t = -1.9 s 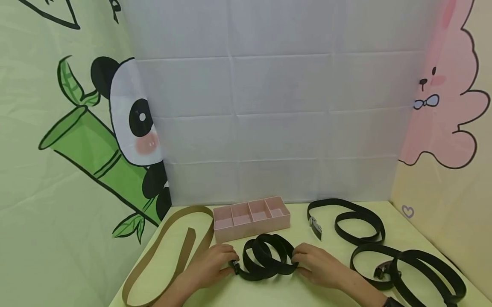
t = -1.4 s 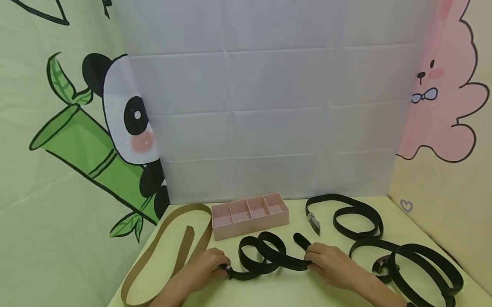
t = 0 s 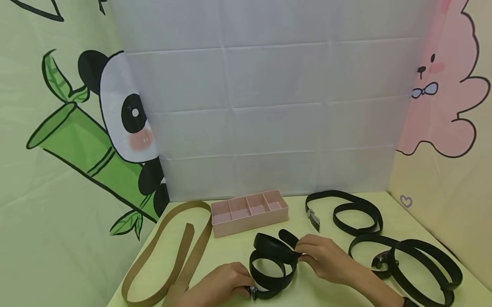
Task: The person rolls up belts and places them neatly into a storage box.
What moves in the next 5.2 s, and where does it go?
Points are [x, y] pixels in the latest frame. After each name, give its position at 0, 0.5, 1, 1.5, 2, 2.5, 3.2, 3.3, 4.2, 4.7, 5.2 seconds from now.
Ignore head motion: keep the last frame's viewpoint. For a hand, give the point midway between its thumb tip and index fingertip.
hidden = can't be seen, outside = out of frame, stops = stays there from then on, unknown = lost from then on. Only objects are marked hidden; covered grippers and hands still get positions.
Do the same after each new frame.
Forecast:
black belt with metal buckle: [274, 263] [280, 263] [281, 264] [277, 264] [274, 264] [267, 266] [296, 268] [297, 270] stops
left hand: [246, 292] [267, 300] [273, 252] [264, 245] [257, 244] [248, 241] [239, 271] [238, 279] [262, 272] [282, 264] [266, 270]
right hand: [290, 256] [288, 248] [286, 250] [273, 296] [267, 285] outside [334, 278] [335, 275] [303, 255] [298, 256] [286, 245]

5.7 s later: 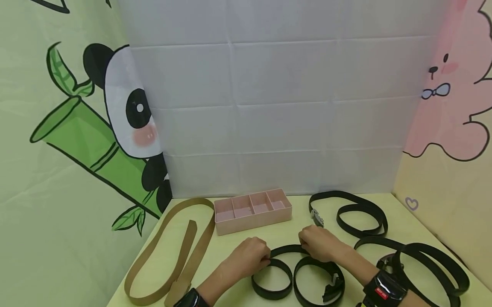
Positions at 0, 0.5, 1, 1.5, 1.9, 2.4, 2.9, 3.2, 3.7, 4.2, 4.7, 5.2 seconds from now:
black belt with metal buckle: [297, 272] [299, 268] [300, 267] [300, 267] [297, 266] [271, 271] [269, 272] [269, 272] [266, 275] [271, 276] [274, 278] [275, 279]
left hand: [259, 262] [244, 256] [246, 254] [245, 255] [246, 253] [251, 250] [251, 250] [251, 250] [256, 253] [266, 256] [269, 256] [242, 265]
right hand: [295, 245] [314, 248] [318, 251] [318, 253] [314, 263] [266, 279] [289, 296] outside outside [274, 249] [272, 254] [282, 255]

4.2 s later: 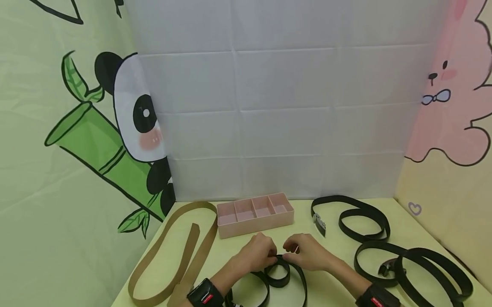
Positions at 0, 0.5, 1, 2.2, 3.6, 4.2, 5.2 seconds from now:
black belt with metal buckle: [273, 279] [276, 280] [277, 282] [285, 272] stops
left hand: [268, 259] [271, 258] [245, 267] [265, 240] [275, 259] [272, 249] [231, 272]
right hand: [276, 252] [274, 257] [283, 258] [282, 277] [283, 277] stops

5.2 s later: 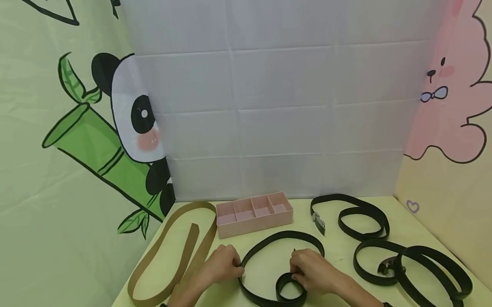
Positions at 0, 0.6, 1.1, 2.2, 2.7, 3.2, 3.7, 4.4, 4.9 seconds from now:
black belt with metal buckle: [283, 273] [291, 272] [292, 276] [293, 273] [293, 272] [297, 266] [299, 267] [295, 268] [294, 268]
left hand: [230, 272] [257, 254] [279, 269] [265, 274] [257, 267] [253, 263] [253, 259] [252, 252] [252, 254]
right hand: [285, 276] [283, 278] [281, 277] [291, 237] [306, 241] [328, 243] [331, 254] [329, 263] [328, 265]

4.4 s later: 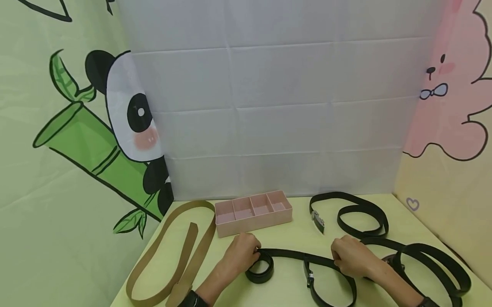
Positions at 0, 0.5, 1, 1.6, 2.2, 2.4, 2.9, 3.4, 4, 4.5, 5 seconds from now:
black belt with metal buckle: [294, 268] [293, 267] [290, 267] [287, 266] [272, 269] [275, 270] [267, 272] [266, 275] [278, 283] [280, 282] [279, 279]
left hand: [250, 252] [250, 254] [251, 253] [251, 253] [250, 254] [249, 254] [248, 253] [253, 257] [270, 266] [267, 258] [230, 280]
right hand: [328, 262] [327, 264] [301, 263] [284, 299] [268, 291] [310, 280] [294, 301] unknown

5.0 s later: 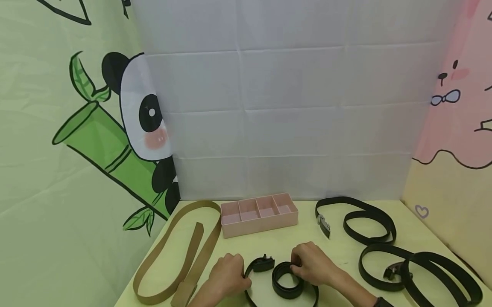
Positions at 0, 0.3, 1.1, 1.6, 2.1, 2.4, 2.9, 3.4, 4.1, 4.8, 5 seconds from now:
left hand: [234, 280] [229, 268] [274, 278] [287, 305] [278, 300] [276, 301] [279, 296] [279, 297] [274, 278] [253, 256] [266, 254]
right hand: [283, 267] [289, 267] [294, 268] [295, 267] [296, 271] [295, 273] [294, 273] [292, 272] [288, 298] [280, 303] [276, 303]

